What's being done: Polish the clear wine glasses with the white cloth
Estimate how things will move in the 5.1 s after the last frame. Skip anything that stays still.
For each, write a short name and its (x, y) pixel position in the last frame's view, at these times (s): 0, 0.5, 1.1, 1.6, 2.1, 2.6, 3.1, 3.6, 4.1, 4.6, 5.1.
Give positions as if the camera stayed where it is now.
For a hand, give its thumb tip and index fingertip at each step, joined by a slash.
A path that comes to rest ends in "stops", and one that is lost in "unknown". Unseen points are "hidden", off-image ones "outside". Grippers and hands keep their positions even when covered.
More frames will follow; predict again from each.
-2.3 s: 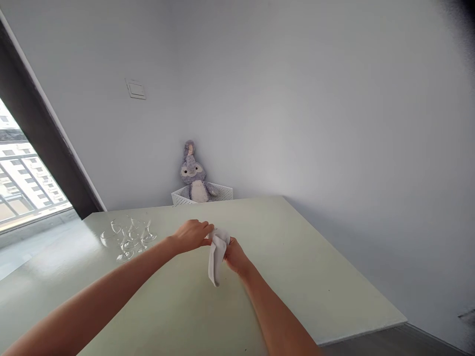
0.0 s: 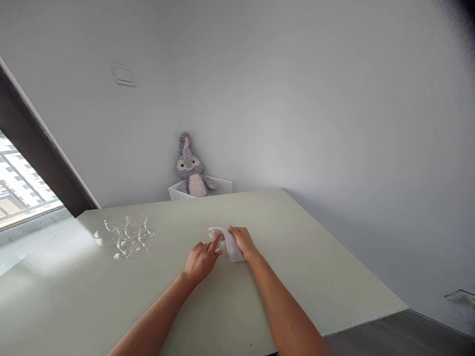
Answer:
white cloth: (232, 245) (212, 247) (209, 264) (210, 252) (205, 263) (205, 263) (205, 263) (205, 263) (217, 267) (235, 247) (234, 253)
clear wine glass: (219, 245) (208, 233) (202, 235) (197, 231) (191, 232) (246, 211) (272, 202) stops
left hand: (219, 251)/(222, 240) (210, 244)/(210, 229) (207, 235)/(207, 228) (203, 233)/(196, 223) (199, 236)/(185, 224) (210, 242)/(204, 229) (203, 239)/(200, 231) (196, 237)/(195, 230) (202, 237)/(203, 229) (137, 235)/(120, 245) (156, 230)/(137, 235)
right hand: (229, 225)/(230, 237) (214, 237)/(207, 236) (208, 254)/(205, 252) (215, 246)/(215, 234) (212, 242)/(216, 230) (243, 220)/(243, 220) (270, 210)/(270, 209) (274, 214)/(275, 211) (220, 240)/(217, 243) (245, 229)/(244, 230) (240, 229)/(240, 230)

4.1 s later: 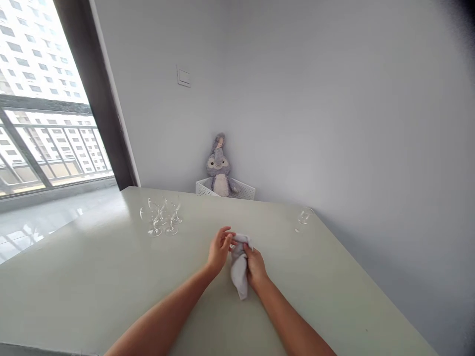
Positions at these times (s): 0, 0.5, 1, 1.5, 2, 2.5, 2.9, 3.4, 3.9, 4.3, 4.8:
white cloth: (240, 267) (258, 253) (258, 259) (237, 255) (243, 264) (247, 258) (248, 279) (258, 271) (256, 249) (244, 243) (258, 253)
clear wine glass: (168, 219) (168, 219) (172, 215) (233, 240) (245, 244) (246, 243) (237, 257) (242, 250) (239, 251) (232, 247) (249, 245)
left hand: (230, 234)/(230, 227) (172, 216)/(157, 222) (187, 216)/(170, 217) (230, 243)/(228, 227) (240, 249)/(244, 236) (241, 250)/(241, 238) (236, 249)/(232, 262) (239, 247)/(234, 259) (235, 250)/(234, 261) (228, 252)/(225, 260) (241, 251)/(244, 238)
right hand: (245, 242)/(241, 245) (269, 239)/(268, 239) (266, 237)/(265, 238) (237, 258)/(237, 239) (250, 244)/(245, 246) (252, 245)/(246, 244) (247, 260)/(244, 261) (253, 259)/(248, 255) (256, 252)/(253, 250) (239, 257)/(233, 245) (268, 235)/(255, 236)

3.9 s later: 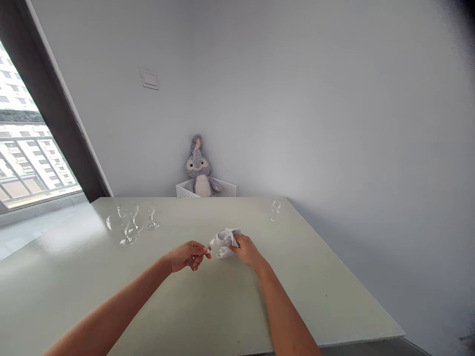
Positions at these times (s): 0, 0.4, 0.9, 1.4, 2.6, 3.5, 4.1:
white cloth: (226, 242) (211, 238) (229, 247) (219, 256) (208, 277) stops
clear wine glass: (213, 248) (207, 245) (224, 241) (217, 231) (193, 230) (261, 213) (265, 208)
left hand: (208, 247)/(209, 258) (204, 251)/(202, 259) (216, 248)/(219, 235) (219, 232)/(220, 227) (208, 235)/(195, 221) (217, 247)/(212, 231) (214, 247)/(212, 235)
right hand: (230, 246)/(227, 245) (211, 253)/(206, 242) (241, 229)/(230, 231) (220, 240)/(219, 248) (214, 246)/(213, 240) (259, 221)/(259, 223) (263, 217)/(263, 218)

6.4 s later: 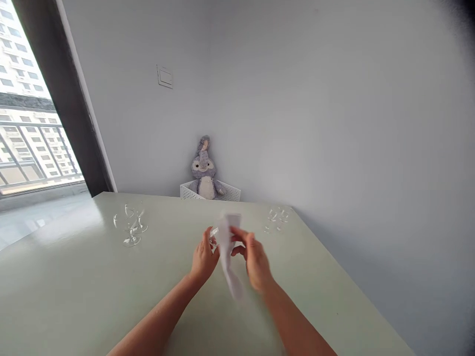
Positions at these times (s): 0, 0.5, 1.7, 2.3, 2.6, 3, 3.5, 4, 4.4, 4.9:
white cloth: (229, 252) (223, 261) (265, 252) (230, 264) (228, 242) (228, 272) (231, 261) (226, 291) (235, 292) (235, 292)
clear wine glass: (214, 238) (219, 246) (220, 251) (227, 252) (224, 235) (219, 244) (217, 241) (191, 227) (223, 246) (257, 225)
left hand: (218, 245)/(213, 231) (219, 249)/(226, 237) (217, 258)/(218, 266) (221, 261)/(223, 247) (219, 245)/(221, 231) (219, 241)/(221, 233) (220, 243)/(213, 228) (197, 227)/(186, 216) (227, 251)/(220, 233) (233, 270)/(236, 262)
right hand: (249, 237)/(236, 231) (228, 247)/(226, 255) (271, 258)/(261, 259) (238, 231)/(234, 242) (230, 241)/(220, 239) (226, 250)/(220, 258) (237, 242)/(232, 244) (216, 266)/(214, 268) (225, 256)/(225, 254) (253, 230)/(252, 229)

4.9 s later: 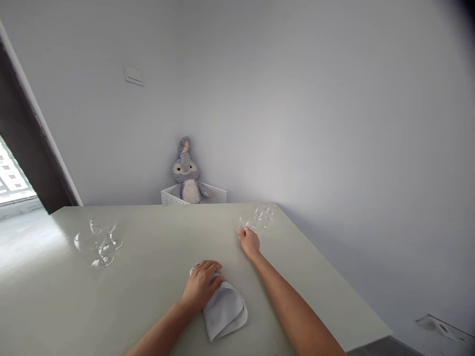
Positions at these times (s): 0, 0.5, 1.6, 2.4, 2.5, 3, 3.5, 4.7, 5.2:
white cloth: (223, 309) (223, 309) (223, 309) (228, 287) (228, 289) (228, 292) (227, 290) (203, 275) (221, 277)
clear wine glass: (90, 247) (90, 247) (92, 245) (141, 236) (141, 236) (141, 235) (139, 234) (204, 254) (212, 263)
left hand: (222, 276)/(224, 268) (221, 277)/(224, 271) (113, 242)/(78, 252) (154, 236)/(132, 233) (154, 236)/(132, 233) (154, 236)/(133, 234) (152, 237)/(132, 234) (203, 260)/(204, 242) (212, 272)/(214, 257)
right hand: (241, 231)/(240, 230) (246, 228)/(246, 225) (221, 271)/(221, 254) (228, 256)/(235, 264) (228, 256)/(235, 264) (228, 257)/(234, 264) (229, 257)/(235, 265) (205, 267)/(199, 259) (220, 276)/(218, 273)

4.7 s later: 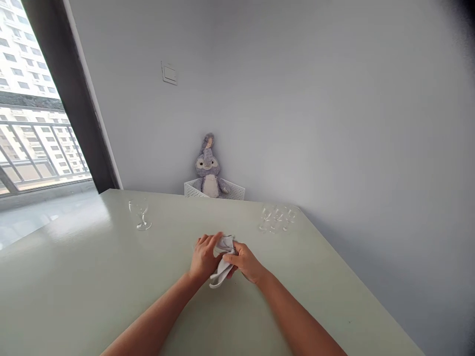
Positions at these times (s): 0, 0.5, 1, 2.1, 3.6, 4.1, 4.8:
white cloth: (223, 262) (238, 269) (240, 285) hidden (197, 289) (199, 299) (199, 299)
clear wine glass: (221, 245) (229, 255) (231, 266) (219, 248) (194, 230) (219, 237) (271, 225)
left hand: (219, 251)/(221, 234) (228, 264)/(230, 250) (228, 272)/(230, 260) (212, 259)/(214, 246) (202, 233)/(189, 222) (232, 247)/(220, 226) (142, 227)/(121, 223)
right hand: (222, 257)/(217, 249) (236, 269)/(234, 265) (241, 271)/(238, 270) unknown

